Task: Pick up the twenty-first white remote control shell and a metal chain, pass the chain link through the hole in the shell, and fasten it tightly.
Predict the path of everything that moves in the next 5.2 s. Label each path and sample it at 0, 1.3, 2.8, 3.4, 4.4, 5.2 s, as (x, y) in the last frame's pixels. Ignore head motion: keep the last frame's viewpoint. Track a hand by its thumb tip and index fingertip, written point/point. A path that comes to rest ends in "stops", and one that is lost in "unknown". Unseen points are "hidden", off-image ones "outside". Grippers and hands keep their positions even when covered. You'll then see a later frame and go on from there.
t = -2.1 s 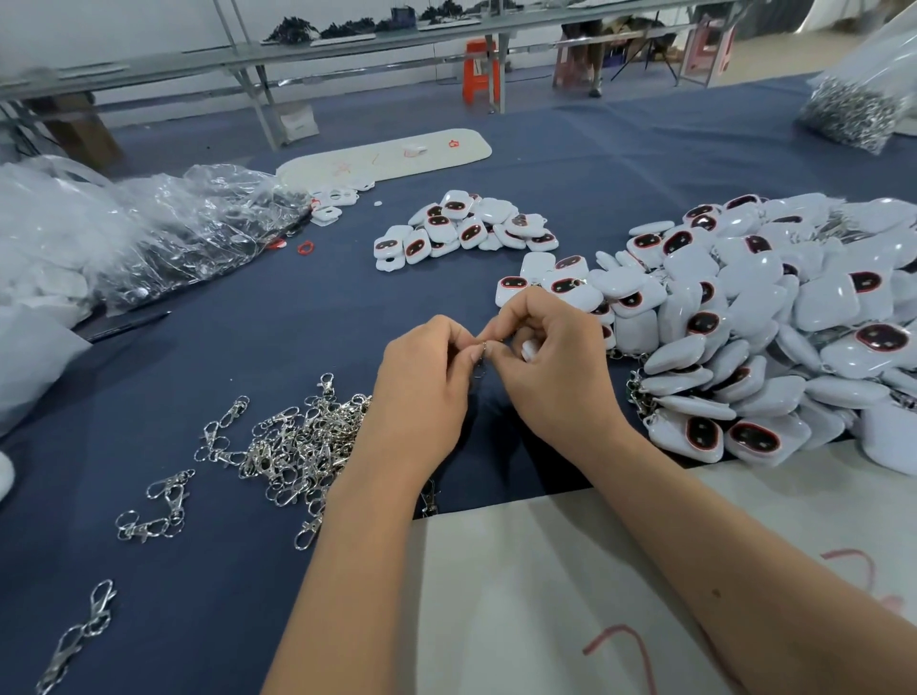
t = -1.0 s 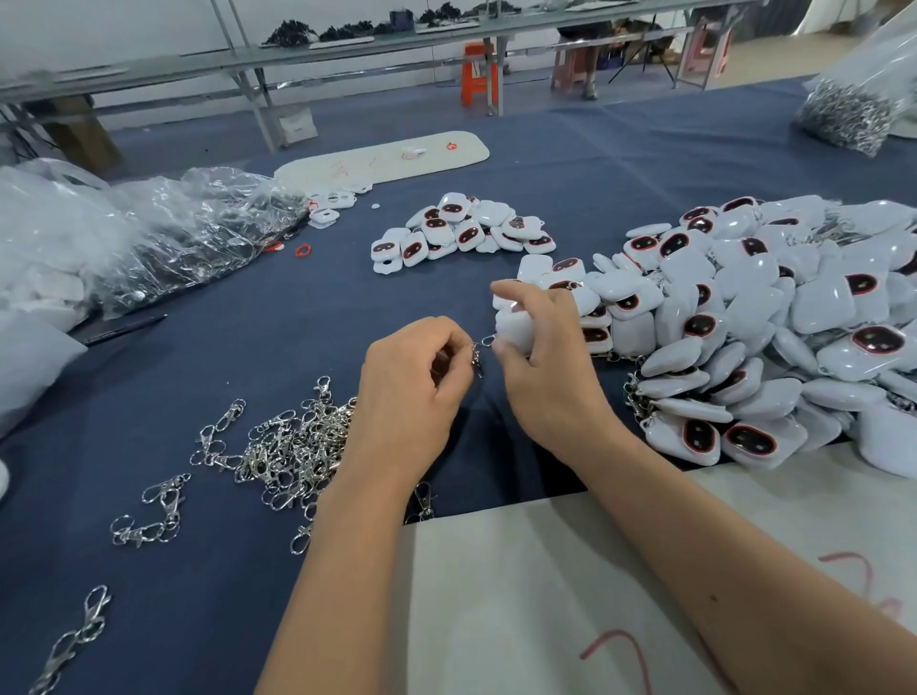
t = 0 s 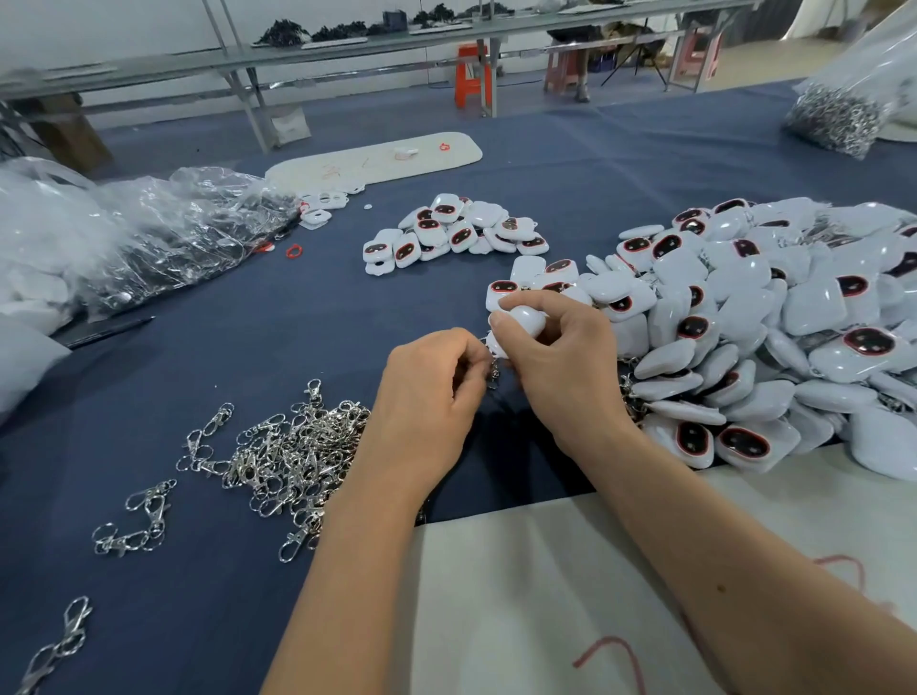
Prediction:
white remote control shell: (516, 327) (521, 324) (484, 317) (488, 315) (481, 316) (483, 323)
metal chain with clasp: (493, 371) (491, 359) (449, 337) (456, 333) (450, 328) (470, 334)
left hand: (474, 364)/(484, 374) (478, 349)/(486, 339) (443, 325)/(444, 321) (439, 332)/(446, 327) (441, 331)/(446, 324) (435, 335)/(445, 344)
right hand: (499, 314)/(500, 306) (504, 304)/(506, 316) (485, 312)/(473, 302) (485, 308)/(477, 301) (479, 316)/(468, 294) (478, 309)/(474, 307)

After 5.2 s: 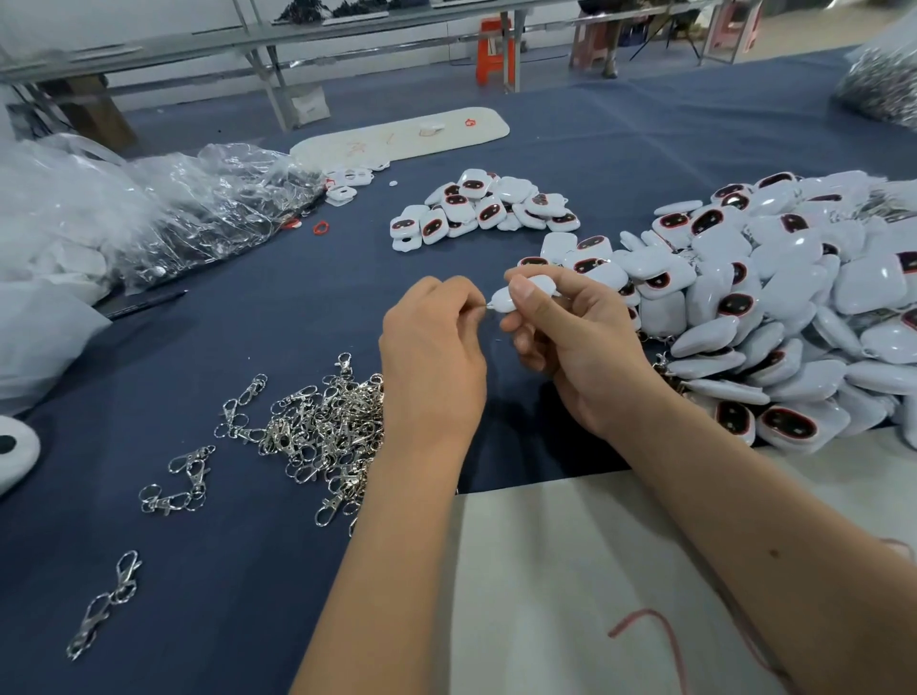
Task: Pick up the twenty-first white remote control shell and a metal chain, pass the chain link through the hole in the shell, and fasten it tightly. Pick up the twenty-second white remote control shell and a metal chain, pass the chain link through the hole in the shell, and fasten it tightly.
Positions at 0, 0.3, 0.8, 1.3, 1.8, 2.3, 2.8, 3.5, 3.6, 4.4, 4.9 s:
white remote control shell: (521, 294) (550, 285) (629, 359) stops
metal chain with clasp: (500, 310) (507, 313) (560, 351) (560, 351) hidden hidden hidden hidden hidden hidden hidden
white remote control shell: (433, 226) (433, 226) (433, 226) (433, 226) (438, 271) (443, 317) (475, 323) (530, 333) stops
metal chain with clasp: hidden hidden hidden hidden hidden hidden (430, 375) (474, 341) (476, 331) (481, 343) (479, 336)
left hand: (468, 309)/(477, 318) (482, 322)/(485, 301) (437, 317)/(448, 304) (396, 354)/(376, 342) (366, 362)/(378, 345) (411, 360)/(407, 364) (430, 381)/(421, 378) (464, 351)/(463, 329) (469, 350)/(468, 327) (473, 335)/(474, 337) (475, 336)/(475, 333)
right hand: (512, 282)/(507, 281) (541, 271)/(538, 265) (592, 272)/(612, 249) (395, 301)/(397, 251) (410, 265)/(431, 238) (447, 320)/(449, 307) (508, 334)/(462, 299) (480, 335)/(481, 340) (483, 329)/(484, 336) (487, 324)/(480, 329) (490, 326)/(481, 328)

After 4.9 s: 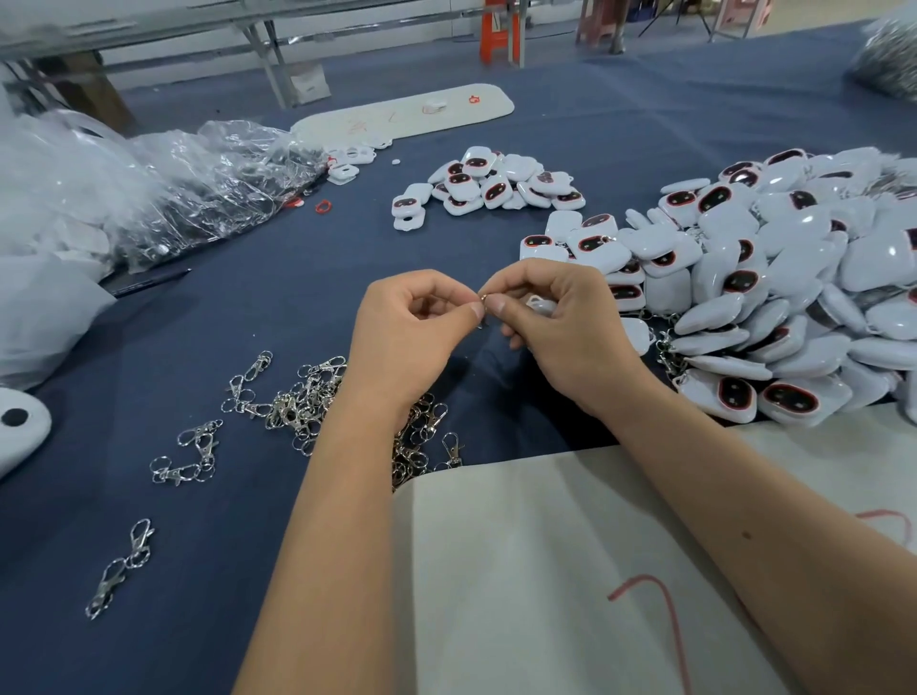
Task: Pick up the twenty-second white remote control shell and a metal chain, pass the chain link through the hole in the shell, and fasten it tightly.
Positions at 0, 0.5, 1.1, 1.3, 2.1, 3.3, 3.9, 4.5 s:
white remote control shell: (539, 305) (536, 308) (536, 306) (535, 307) (538, 305) (537, 307) (526, 309) (515, 310)
metal chain with clasp: (483, 312) (479, 322) (484, 321) (484, 326) (485, 302) (491, 305) (482, 293) (480, 303)
left hand: (479, 313)/(479, 309) (470, 312)/(476, 317) (467, 308)/(478, 318) (467, 309)/(479, 317) (471, 304)/(482, 309) (464, 296)/(477, 305) (459, 293)/(469, 301) (457, 290)/(470, 302)
right hand: (494, 303)/(485, 305) (490, 307)/(479, 310) (493, 304)/(482, 307) (494, 306)/(483, 309) (503, 300)/(490, 307) (505, 293)/(495, 299) (504, 279)/(498, 293) (508, 337)/(509, 270)

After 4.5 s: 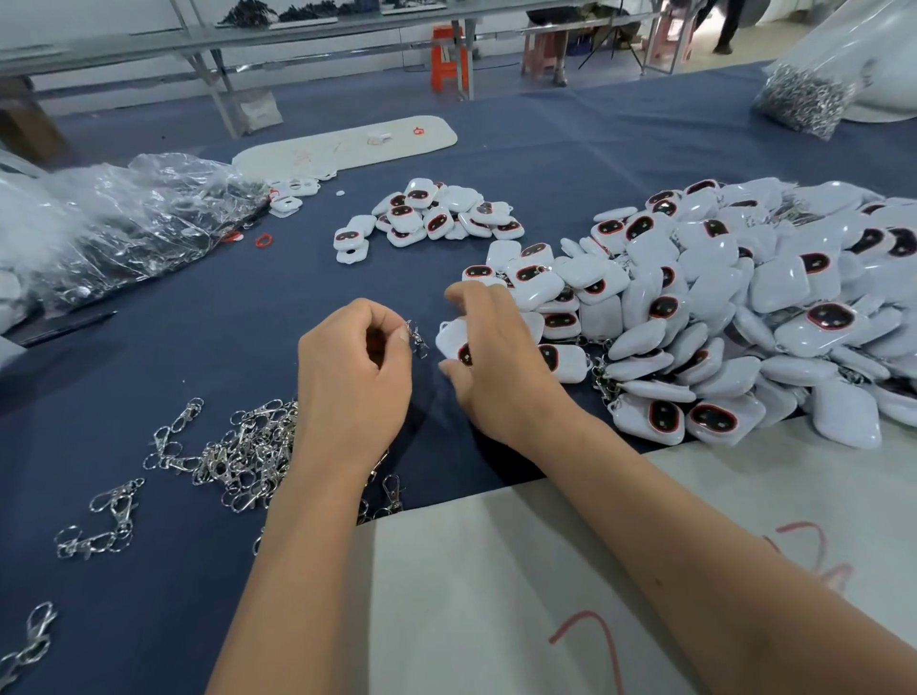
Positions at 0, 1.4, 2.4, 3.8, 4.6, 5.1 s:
white remote control shell: (457, 342) (465, 321) (478, 318) (473, 322) (473, 312) (466, 309)
metal chain with clasp: (417, 340) (441, 362) (453, 358) hidden (452, 353) (438, 354)
left hand: (394, 327)/(407, 339) (423, 364)/(434, 369) (436, 358)/(447, 356) (442, 363)/(439, 366) (435, 343)/(445, 344) (424, 351)/(434, 362)
right hand: (451, 370)/(449, 303) (452, 312)/(455, 309) (463, 308)/(471, 313) (463, 324)/(473, 316) (459, 300)/(473, 302) (435, 317)/(472, 298)

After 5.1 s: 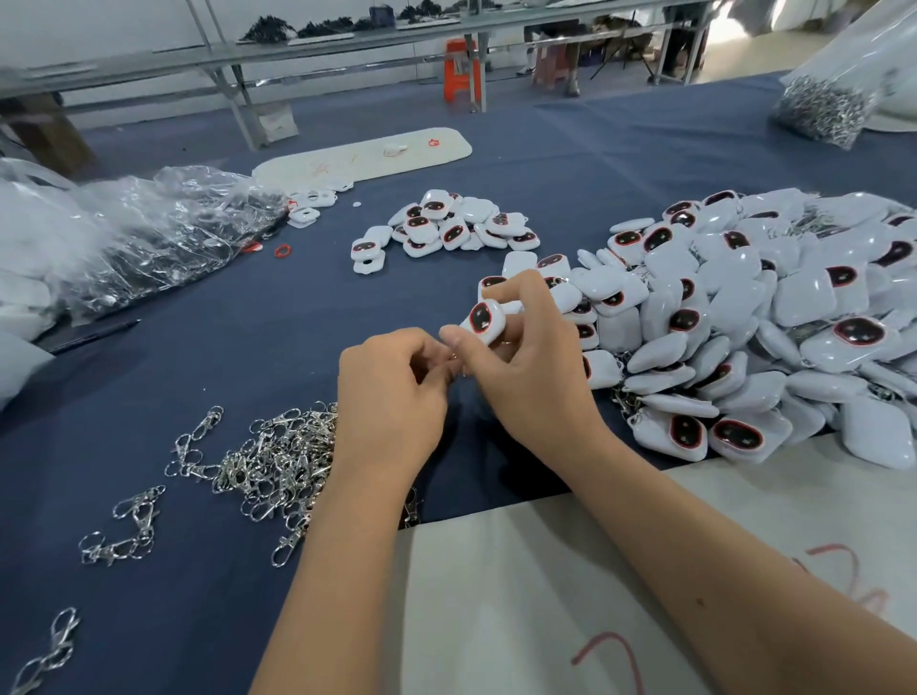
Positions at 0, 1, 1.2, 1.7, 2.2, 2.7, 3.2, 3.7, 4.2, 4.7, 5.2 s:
white remote control shell: (484, 321) (471, 311) (472, 316) (470, 321) (458, 319) (454, 323) (463, 324) (461, 315) (464, 325) (492, 308) hidden
metal chain with clasp: (456, 365) (440, 347) (433, 353) (436, 358) (423, 327) (421, 324) (408, 344) (428, 329) (437, 350) (459, 340) hidden
left hand: (442, 362)/(452, 373) (434, 328)/(430, 320) (428, 334)/(429, 325) (429, 348)/(443, 339) (425, 333)/(419, 322) (417, 333)/(419, 319) (413, 345)/(436, 338) (430, 338)/(426, 324) (421, 355)/(439, 354) (452, 345)/(453, 345) (365, 351)/(372, 349)
right hand: (453, 328)/(491, 310) (467, 316)/(466, 301) (466, 322)/(467, 304) (462, 327)/(465, 310) (459, 326)/(458, 306) (454, 323)/(455, 315) (455, 328)/(466, 313) (466, 318)/(457, 298) (462, 327)/(460, 306) (493, 308)/(487, 286) (491, 282)/(500, 246)

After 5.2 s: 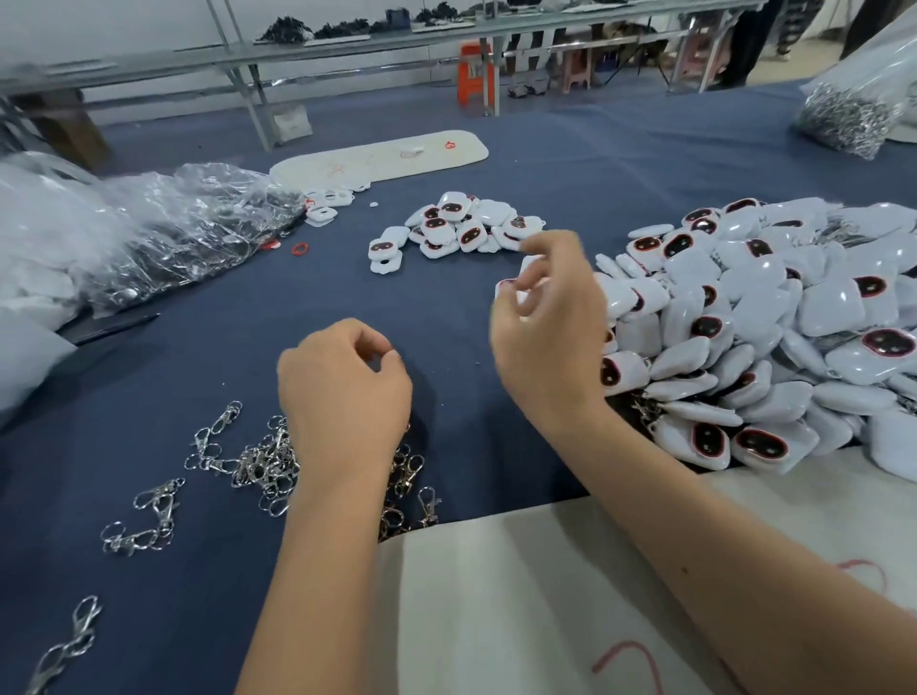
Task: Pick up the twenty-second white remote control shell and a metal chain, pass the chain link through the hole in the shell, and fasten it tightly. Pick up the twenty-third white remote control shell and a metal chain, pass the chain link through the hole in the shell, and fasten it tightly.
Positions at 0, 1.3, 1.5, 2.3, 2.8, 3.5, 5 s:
white remote control shell: (471, 235) (442, 321) (436, 337) (504, 347) (510, 341) (510, 338) (508, 346)
metal chain with clasp: hidden hidden (392, 396) (445, 369) (456, 351) (454, 344) (443, 340)
left hand: (384, 350)/(392, 348) (391, 398)/(376, 391) (388, 392)/(383, 393) (446, 363)/(444, 357) (442, 362)/(444, 356) (430, 362)/(451, 348) (442, 332)/(444, 335)
right hand: (513, 285)/(523, 248) (420, 302)/(420, 279) (408, 342)/(453, 374) (455, 348)/(454, 358) (476, 330)/(473, 347) (472, 333)/(473, 342) (467, 332)/(458, 319)

